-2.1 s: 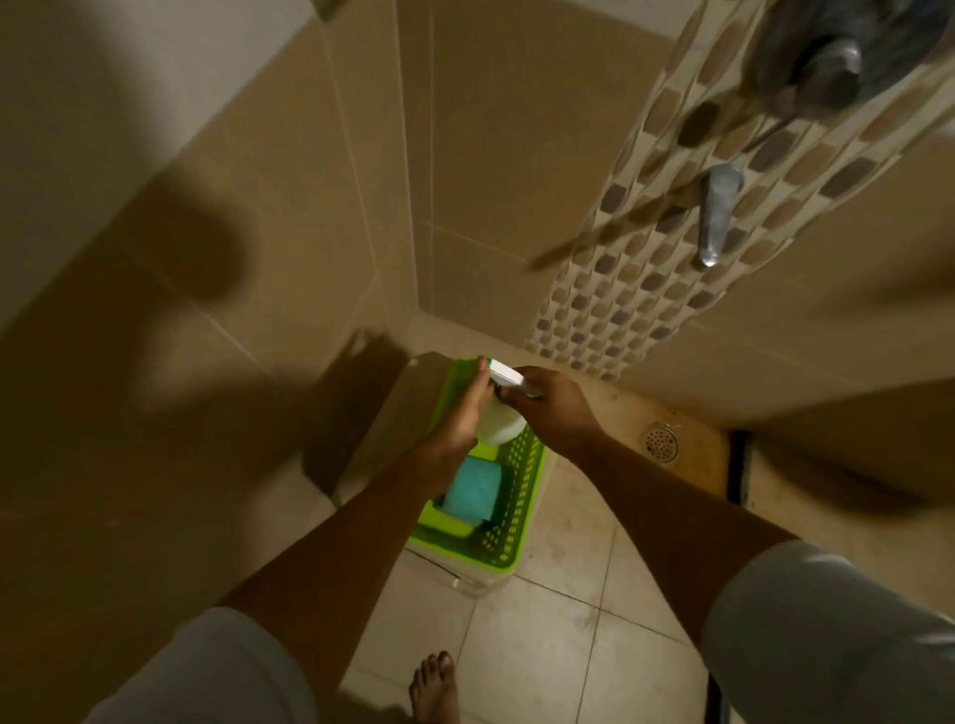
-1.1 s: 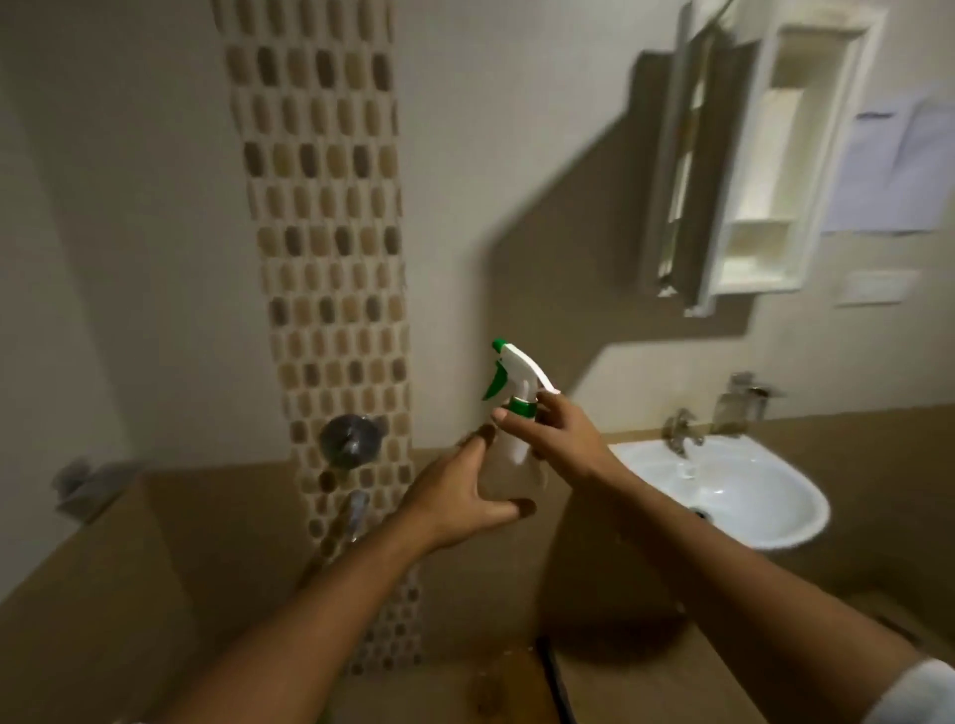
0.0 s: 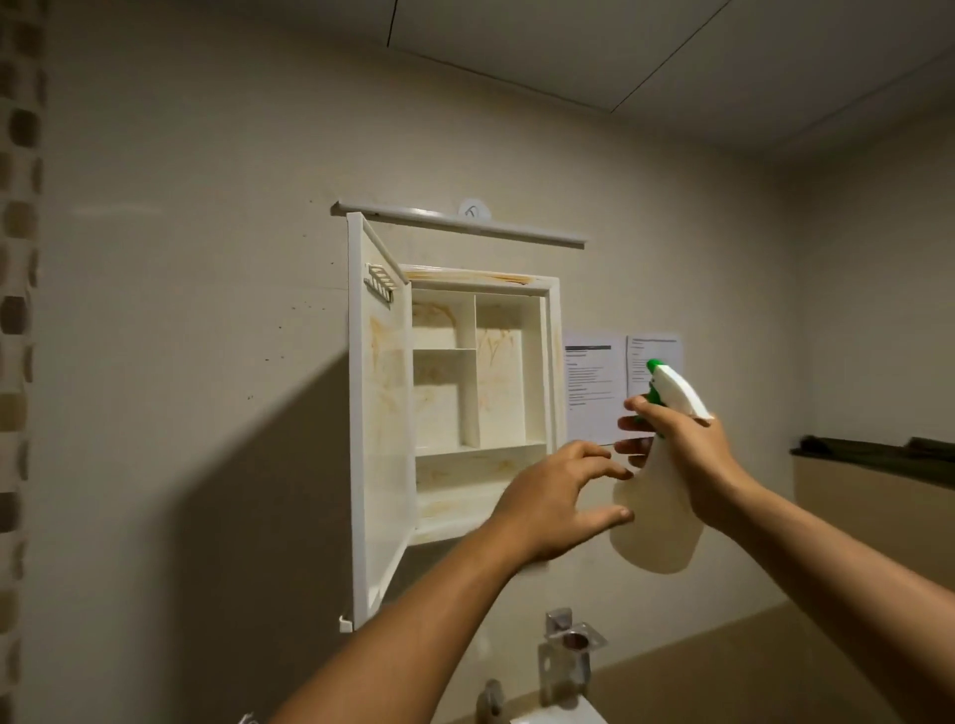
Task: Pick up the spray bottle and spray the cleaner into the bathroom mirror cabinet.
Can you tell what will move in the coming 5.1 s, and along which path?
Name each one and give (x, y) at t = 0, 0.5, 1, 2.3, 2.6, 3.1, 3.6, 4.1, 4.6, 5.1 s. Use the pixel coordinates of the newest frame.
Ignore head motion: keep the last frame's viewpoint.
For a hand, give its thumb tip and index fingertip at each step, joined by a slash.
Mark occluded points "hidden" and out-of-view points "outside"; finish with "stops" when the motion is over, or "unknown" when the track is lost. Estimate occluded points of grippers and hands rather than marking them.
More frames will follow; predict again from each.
white spray bottle with green trigger: (661, 481) (555, 436) (510, 426) (534, 492) (520, 403) (555, 401) (510, 474) (536, 478) (552, 530) (588, 533)
white mirror cabinet door: (382, 418) (382, 418) (383, 418) (388, 419) (340, 425) (321, 407) (332, 406) (337, 401) (338, 385) (341, 377)
left hand: (626, 506)/(619, 461) (495, 432)/(484, 399) (475, 340)/(400, 306) (468, 403)/(431, 356) (451, 431)/(426, 388) (444, 436)/(420, 391) (430, 450)/(410, 410) (428, 463)/(409, 424) (429, 485)/(407, 447) (431, 493)/(409, 453)
right hand: (627, 399)/(633, 398) (534, 372)/(526, 385) (483, 362)/(470, 370) (501, 427)/(492, 458) (494, 333)/(489, 360) (542, 336)/(540, 359) (481, 407)/(483, 440) (515, 409)/(512, 432) (506, 469)/(513, 496) (558, 464)/(560, 493)

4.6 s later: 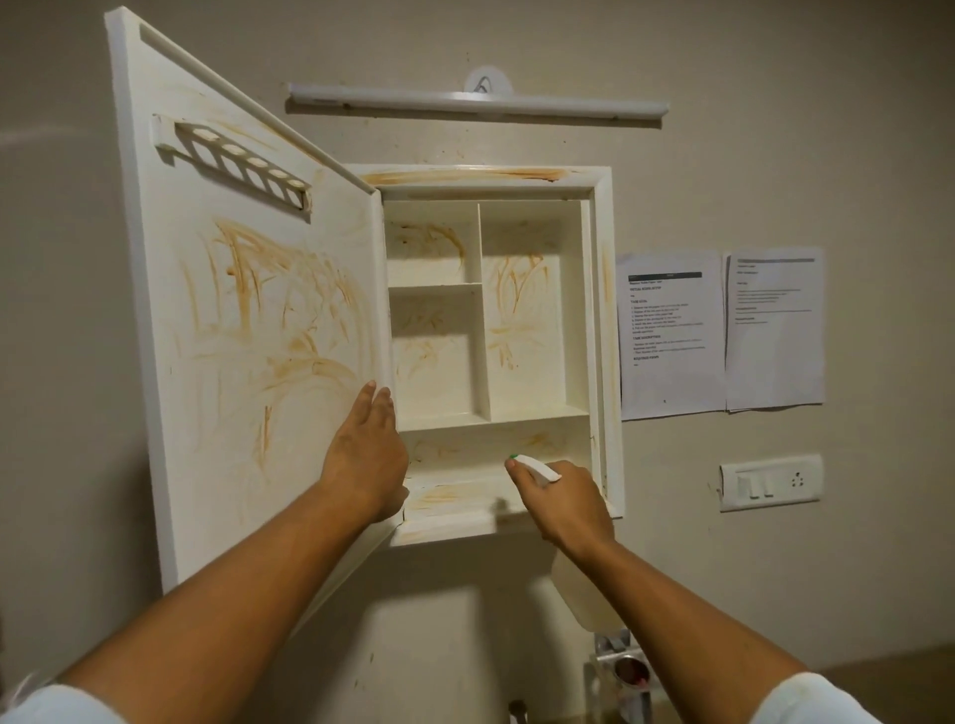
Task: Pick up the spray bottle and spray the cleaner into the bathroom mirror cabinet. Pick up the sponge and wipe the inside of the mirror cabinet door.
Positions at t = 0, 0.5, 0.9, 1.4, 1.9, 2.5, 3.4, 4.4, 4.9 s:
white spray bottle with green trigger: (579, 555) (642, 562) (632, 572) (586, 718) hidden hidden outside outside outside
white mirror cabinet door: (272, 340) (269, 328) (298, 327) (289, 340) (289, 374) stops
left hand: (409, 475)/(384, 422) (412, 485)/(388, 429) (409, 506)/(383, 453) outside/(295, 599) unknown
right hand: (515, 458)/(527, 496) (599, 450)/(603, 493) (583, 449)/(588, 494) (479, 508)/(481, 566) unknown

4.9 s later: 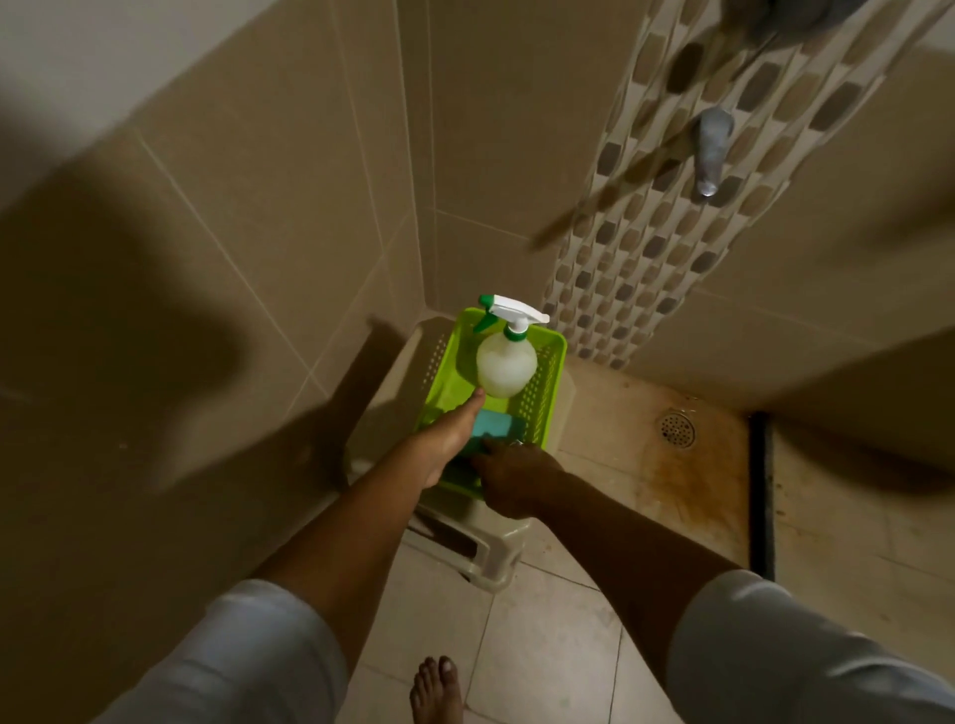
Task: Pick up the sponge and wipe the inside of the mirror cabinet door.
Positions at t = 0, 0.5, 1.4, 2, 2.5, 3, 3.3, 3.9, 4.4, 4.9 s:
teal sponge cloth: (491, 436) (512, 417) hidden hidden hidden hidden hidden hidden hidden hidden
left hand: (491, 377)/(475, 409) (500, 351)/(498, 378) unknown
right hand: (485, 478)/(470, 453) (511, 460)/(529, 422) unknown

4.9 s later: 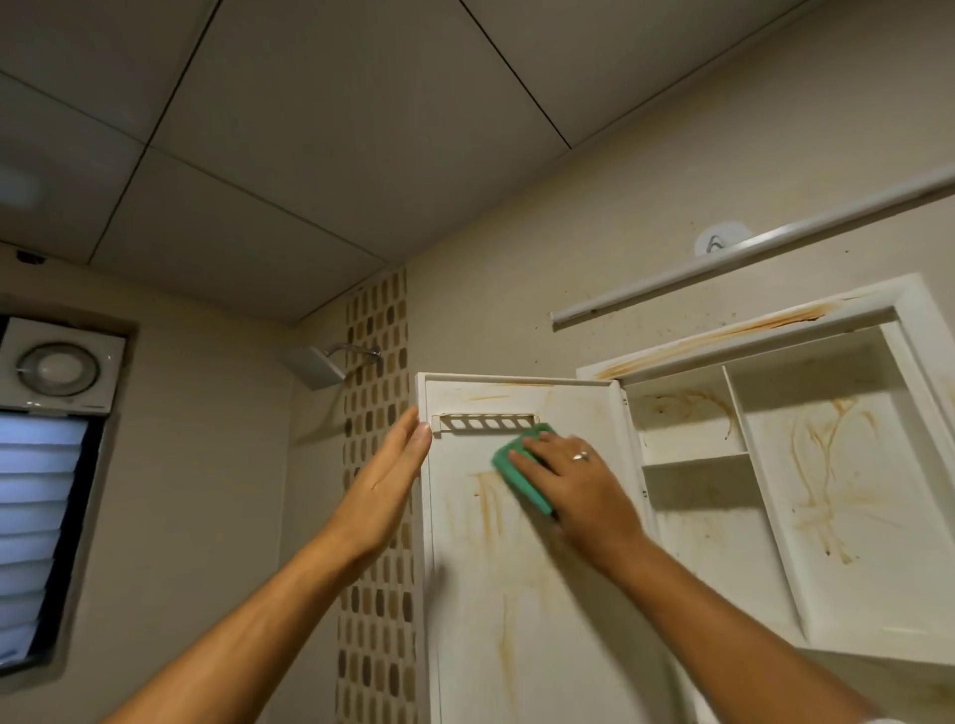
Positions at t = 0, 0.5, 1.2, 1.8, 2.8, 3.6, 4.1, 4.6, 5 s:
teal sponge cloth: (525, 469) (457, 475) (493, 471) (449, 535) (469, 592) (536, 577) (470, 648) (629, 579) (631, 535)
left hand: (428, 426)/(420, 395) (409, 421)/(420, 399) (406, 433)/(433, 416) (408, 448)/(435, 429) (401, 511)/(413, 477) (399, 531)/(422, 502) (411, 545)/(440, 515) (425, 557)/(426, 509) (417, 555)/(428, 509)
right hand: (563, 490)/(543, 441) (461, 503)/(453, 455) (484, 504)/(485, 453) (479, 551)/(467, 503) (506, 607)/(483, 569) (519, 615)/(520, 567) (481, 673)/(468, 624) (637, 610)/(629, 573) (626, 561)/(626, 542)

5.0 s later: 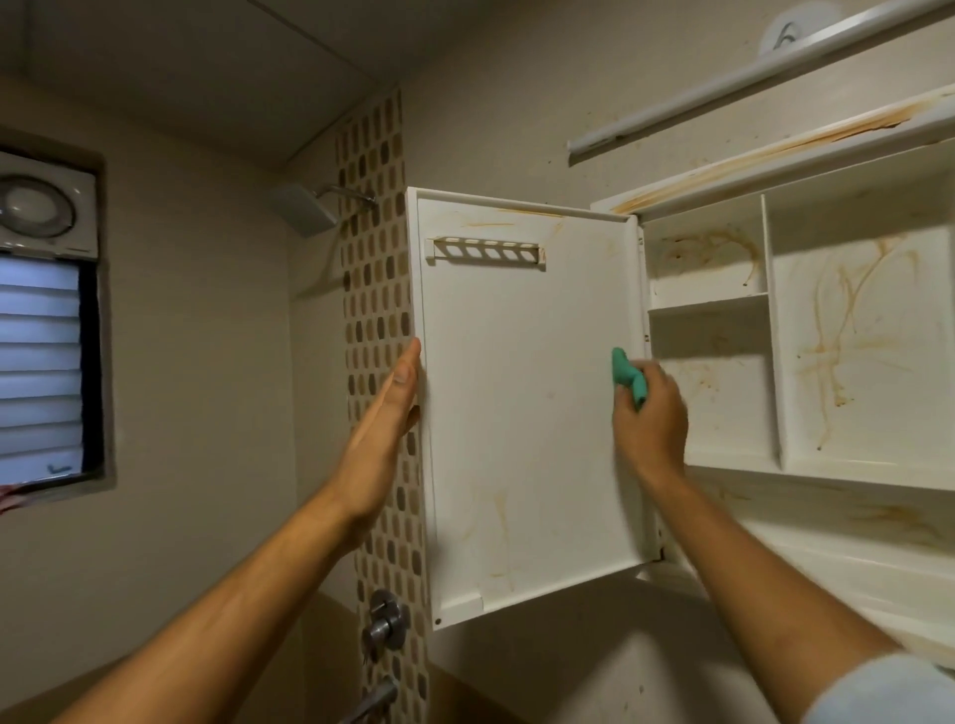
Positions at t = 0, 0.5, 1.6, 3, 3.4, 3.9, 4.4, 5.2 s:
teal sponge cloth: (628, 376) (590, 458) (494, 524) (492, 632) (522, 607) (589, 582) (643, 371) (593, 504)
white mirror cabinet door: (533, 399) (524, 398) (512, 394) (550, 389) (543, 384) (537, 390) stops
left hand: (404, 367)/(419, 334) (389, 411)/(413, 380) (423, 461)/(409, 407) (476, 580)/(455, 480) (452, 573)/(478, 476) (464, 556)/(483, 454) (499, 516)/(512, 405) (497, 518)/(508, 407)
right hand: (620, 399)/(622, 383) (593, 482)/(584, 449) (482, 562)/(483, 523) (512, 662)/(498, 610) (526, 629)/(515, 594) (602, 591)/(587, 566) (636, 388)/(633, 367) (600, 527)/(583, 504)

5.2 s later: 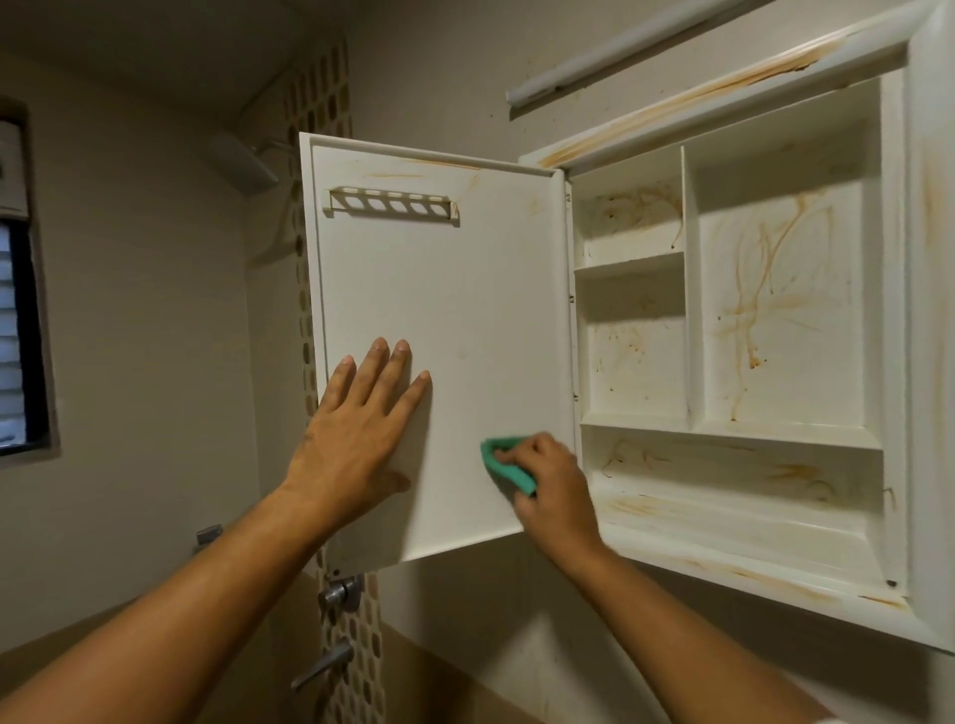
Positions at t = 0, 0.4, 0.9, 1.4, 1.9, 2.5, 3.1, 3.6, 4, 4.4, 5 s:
teal sponge cloth: (507, 463) (503, 321) (524, 273) (570, 338) (548, 347) (550, 351) (514, 206) (334, 165) (435, 168) (388, 165) (333, 165)
white mirror cabinet door: (443, 348) (446, 356) (448, 367) (445, 371) (437, 352) (442, 359) (420, 376) (394, 353) (389, 352) (377, 351) (393, 358)
left hand: (409, 476)/(417, 365) (407, 479)/(413, 365) (376, 466)/(404, 366) (448, 371)/(458, 266) (442, 383)/(449, 276) (428, 363)/(450, 294) (328, 174)/(320, 109) (241, 51)/(313, 105) (222, 42)/(310, 98) (216, 46)/(307, 113) (222, 43)/(309, 101)
right hand: (513, 485)/(498, 463) (503, 346)/(494, 323) (544, 294)/(530, 269) (572, 313)/(570, 303) (568, 359)/(556, 343) (557, 351)/(550, 321) (519, 237)/(523, 190) (373, 197)/(350, 171) (429, 185)/(418, 170) (374, 166)/(371, 164) (337, 176)/(335, 173)

